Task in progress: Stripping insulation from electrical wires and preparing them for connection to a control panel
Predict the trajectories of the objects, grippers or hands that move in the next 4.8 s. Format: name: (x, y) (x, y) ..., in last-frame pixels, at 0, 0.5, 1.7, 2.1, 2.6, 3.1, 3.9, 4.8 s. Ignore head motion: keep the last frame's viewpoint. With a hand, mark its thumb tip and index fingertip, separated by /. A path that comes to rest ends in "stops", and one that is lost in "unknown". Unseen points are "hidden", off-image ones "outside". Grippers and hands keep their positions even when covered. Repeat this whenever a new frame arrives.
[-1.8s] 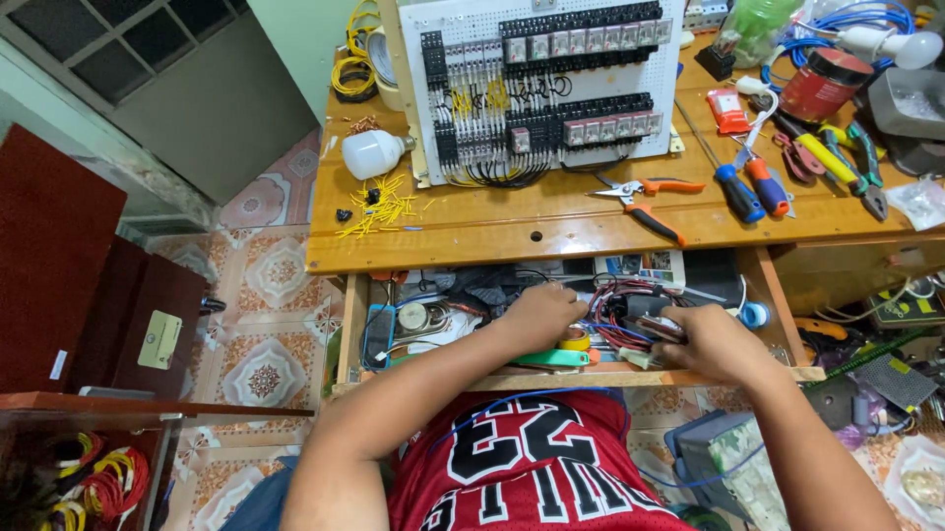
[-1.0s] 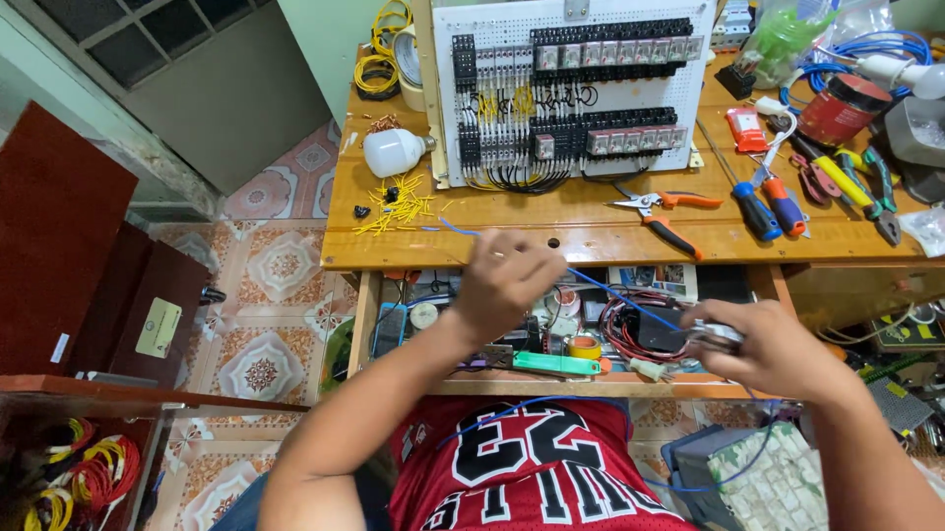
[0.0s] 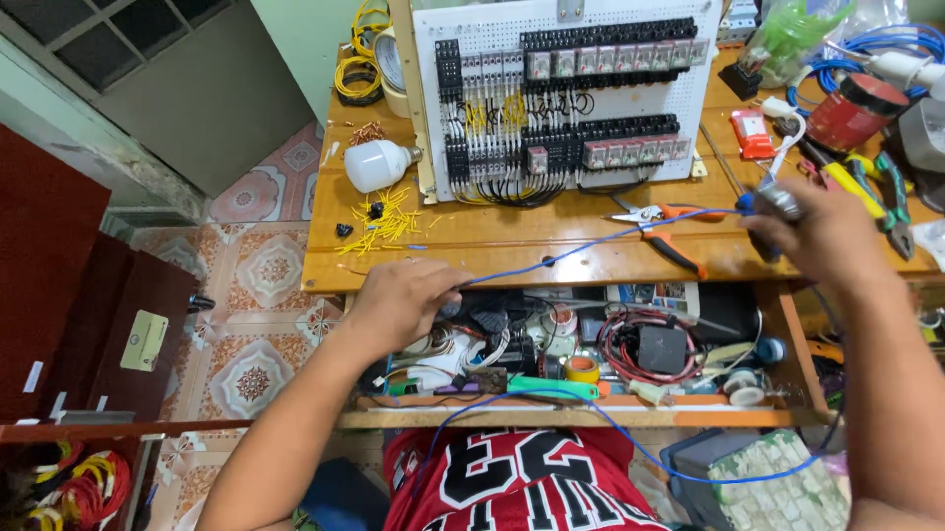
long blue wire: (694, 215) (777, 302) (747, 299) (754, 302) (754, 302) (718, 270) (702, 265) (710, 274)
silver utility knife: (778, 204) (716, 215) (568, 244) (569, 245) (566, 242) (538, 242) (546, 257) (544, 259)
left hand: (455, 293)/(469, 281) (459, 264)/(475, 262) (483, 266)/(488, 272) (478, 263)/(481, 264) (477, 267)/(476, 270) (474, 270)/(473, 263) (469, 268)/(467, 265) (466, 268)/(466, 265)
right hand: (747, 226)/(762, 205) (699, 233)/(705, 210) (542, 234)/(540, 238) (542, 242)/(541, 244) (539, 232)/(538, 240) (515, 236)/(515, 234) (512, 259)/(505, 248) (506, 266)/(507, 258)

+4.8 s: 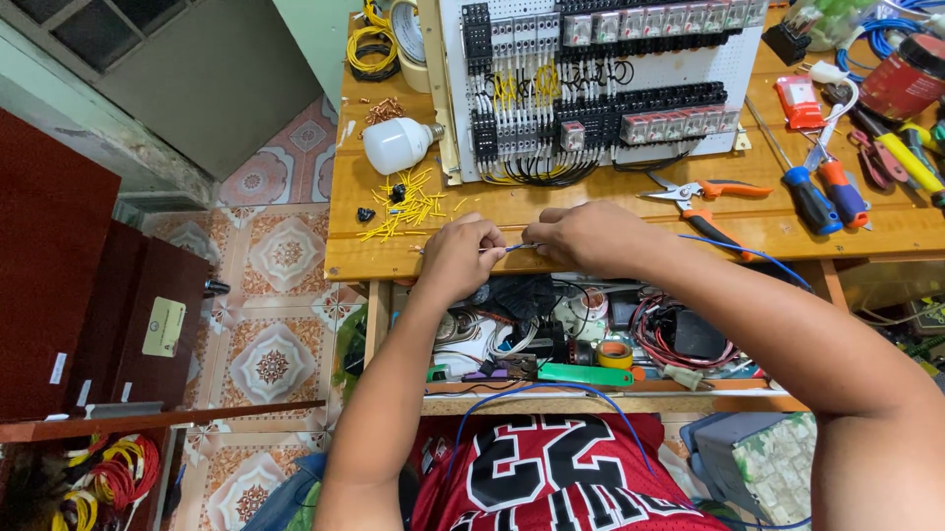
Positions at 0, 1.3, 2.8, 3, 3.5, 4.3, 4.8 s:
long blue wire: (768, 258) (741, 251) (763, 255) (762, 255) (757, 253) stops

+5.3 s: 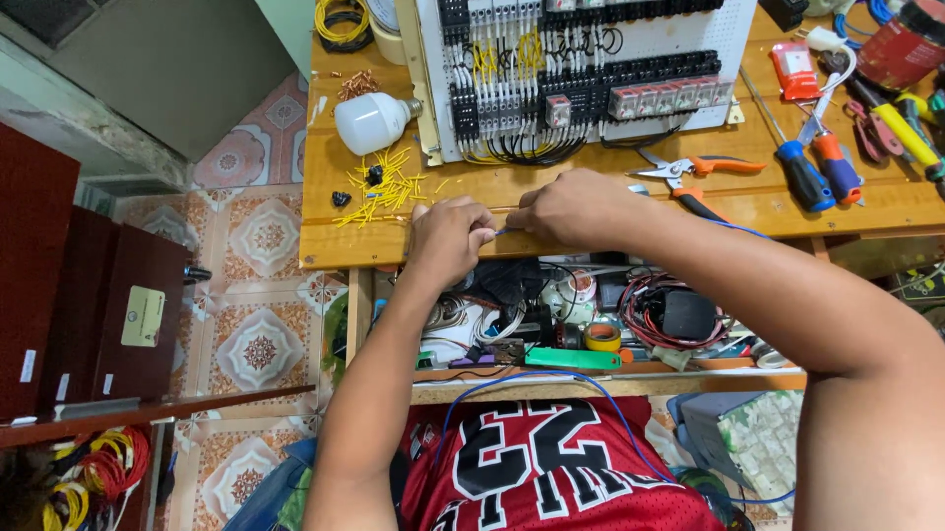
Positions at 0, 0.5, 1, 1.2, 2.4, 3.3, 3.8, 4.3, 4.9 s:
long blue wire: (746, 230) (755, 240) (743, 242) (737, 239) (737, 239) (746, 242) (752, 244) (744, 244) (742, 254)
silver utility knife: (582, 205) (589, 209) (582, 221) (575, 215) (576, 213) (582, 212) (585, 219) (591, 222) (594, 229)
right hand: (531, 226)/(527, 228) (540, 223)/(535, 216) (531, 236)/(524, 228) (526, 235)/(529, 230) (534, 231)/(538, 237) (543, 228)/(538, 232) (547, 226)/(543, 238) (554, 229)/(551, 236) (557, 235)/(553, 240)

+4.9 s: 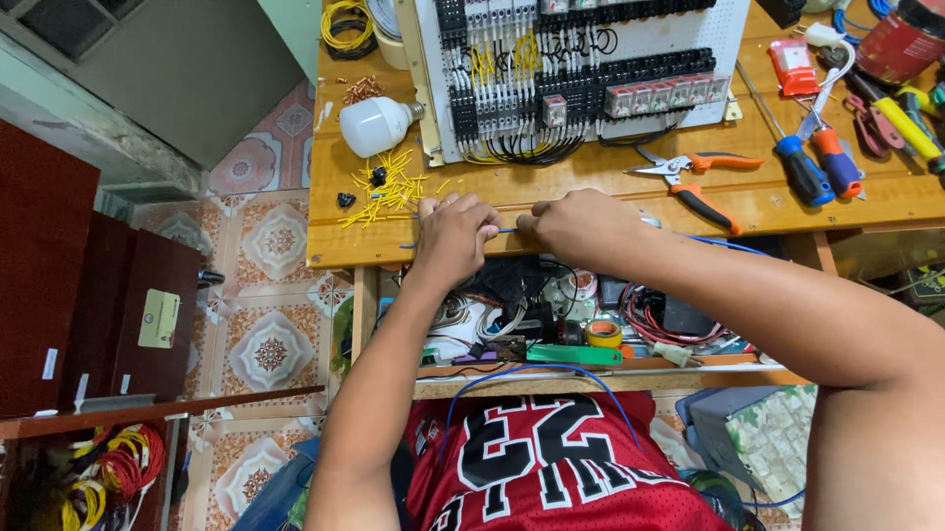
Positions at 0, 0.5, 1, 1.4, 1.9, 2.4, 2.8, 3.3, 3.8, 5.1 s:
long blue wire: (738, 248) (762, 249) stops
silver utility knife: (591, 226) (594, 229) (597, 227) (595, 224) (601, 223) (601, 226) (602, 229) (605, 228) (610, 228) (618, 228)
left hand: (494, 231)/(492, 229) (514, 232)/(512, 226) stops
right hand: (555, 231)/(551, 237) (548, 237)/(549, 238) (553, 233)/(565, 241) (551, 232)/(554, 238) (556, 228)/(559, 235) (567, 233)/(554, 237) (571, 241)/(555, 234) (570, 237)/(552, 230) (576, 231)/(550, 226) (582, 231)/(550, 221)

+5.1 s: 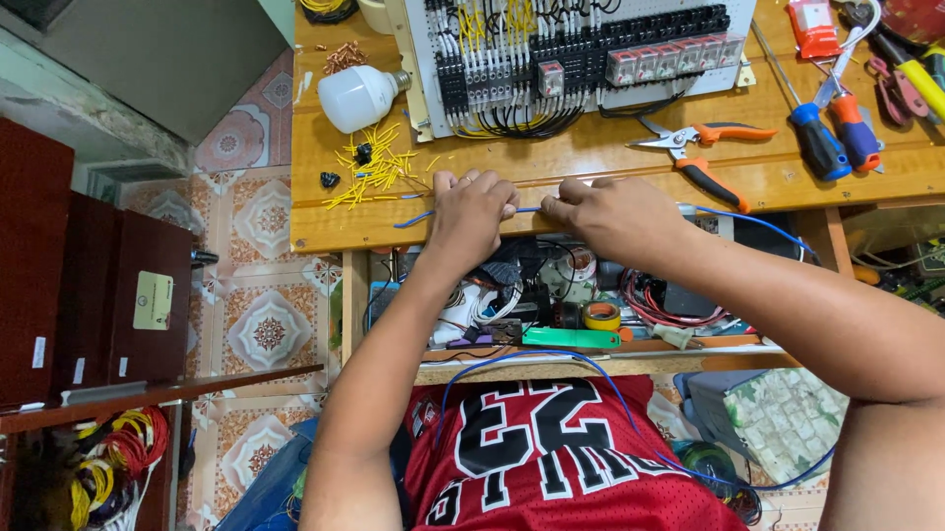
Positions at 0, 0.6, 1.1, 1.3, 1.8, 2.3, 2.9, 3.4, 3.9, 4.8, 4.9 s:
silver utility knife: (617, 209) (624, 210) (625, 199) (624, 202) (625, 203) (638, 205) (641, 204) (649, 201) stops
left hand: (511, 209)/(508, 210) (511, 210)/(507, 209) (538, 205)/(535, 202) (540, 202)/(533, 202) (539, 199)/(534, 203) (540, 200)/(537, 203) (540, 201)/(537, 203) (541, 205)/(535, 204) (559, 202)/(552, 201) stops
right hand: (578, 214)/(544, 203) (586, 215)/(548, 197) (572, 209)/(571, 209) (574, 208)/(571, 209) (586, 208)/(569, 207) (588, 212)/(579, 208) (593, 211)/(584, 207) (599, 208)/(591, 209) (597, 206)/(593, 205) (604, 205)/(596, 200) (607, 207)/(597, 201)

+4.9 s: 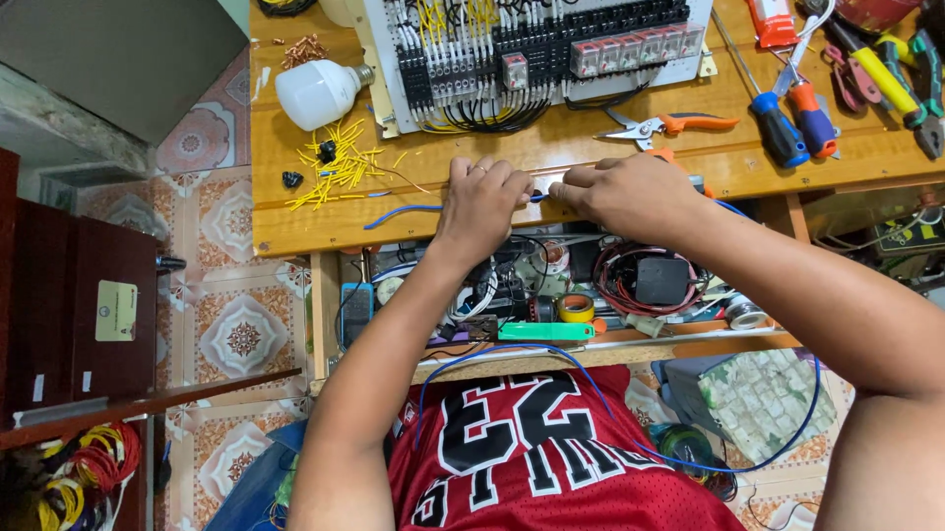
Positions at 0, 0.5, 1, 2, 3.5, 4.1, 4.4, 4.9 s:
long blue wire: (735, 209) (812, 372) (726, 463) (662, 200) (533, 187) (772, 239) (800, 181) (831, 188)
silver utility knife: (620, 189) (616, 187) (558, 195) (555, 199) (600, 147) (599, 191) stops
left hand: (531, 192)/(522, 192) (529, 196)/(523, 194) (473, 206)/(465, 205) (479, 200)/(469, 198) (478, 192)/(476, 192) (509, 216)/(514, 196) (453, 215)/(450, 209) (506, 219)/(508, 204)
right hand: (577, 199)/(567, 193) (570, 198)/(566, 195) (512, 211)/(512, 210) (512, 215)/(497, 202) (540, 170)/(528, 148) (552, 200)/(541, 191) (597, 146)/(600, 138) (496, 225)/(483, 203)

